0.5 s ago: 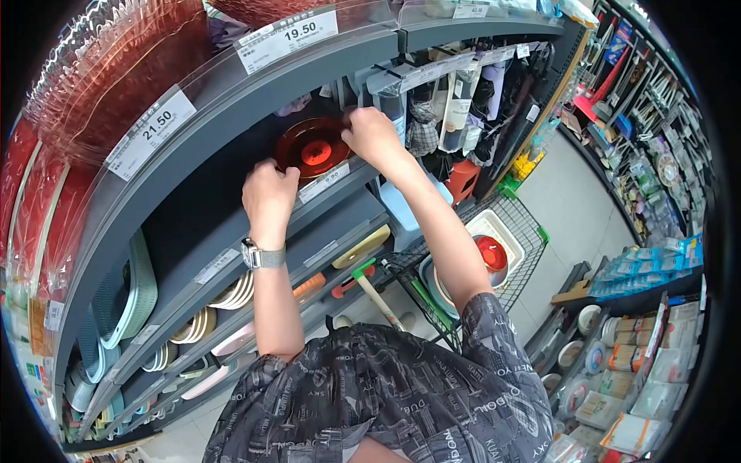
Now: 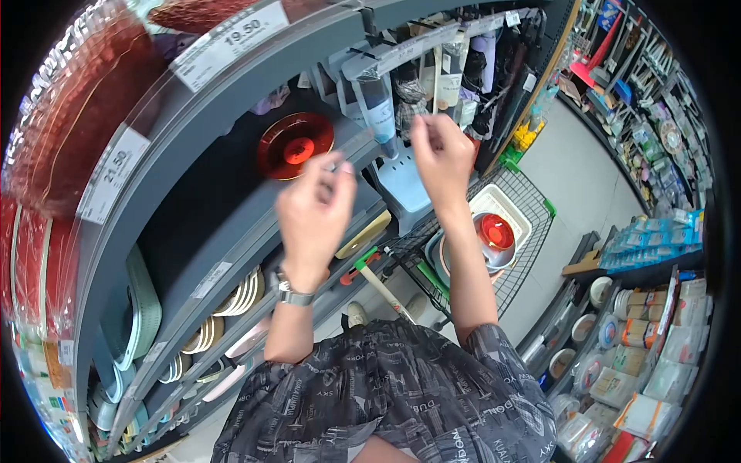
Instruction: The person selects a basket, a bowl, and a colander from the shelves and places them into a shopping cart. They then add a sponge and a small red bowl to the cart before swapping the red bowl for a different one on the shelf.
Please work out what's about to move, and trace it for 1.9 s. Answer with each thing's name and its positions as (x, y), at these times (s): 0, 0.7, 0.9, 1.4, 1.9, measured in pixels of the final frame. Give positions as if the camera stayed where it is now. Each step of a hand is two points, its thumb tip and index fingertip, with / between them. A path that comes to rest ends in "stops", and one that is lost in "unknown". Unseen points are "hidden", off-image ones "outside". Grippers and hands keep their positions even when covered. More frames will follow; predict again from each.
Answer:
left hand: (345, 169)/(341, 159) (477, 244)/(473, 243) (488, 228)/(481, 225) (485, 229)/(482, 220) (479, 238)/(476, 228)
right hand: (418, 122)/(421, 125) (505, 273)/(503, 276) (512, 251)/(512, 255) (508, 243)/(511, 246) (514, 253)/(515, 255)

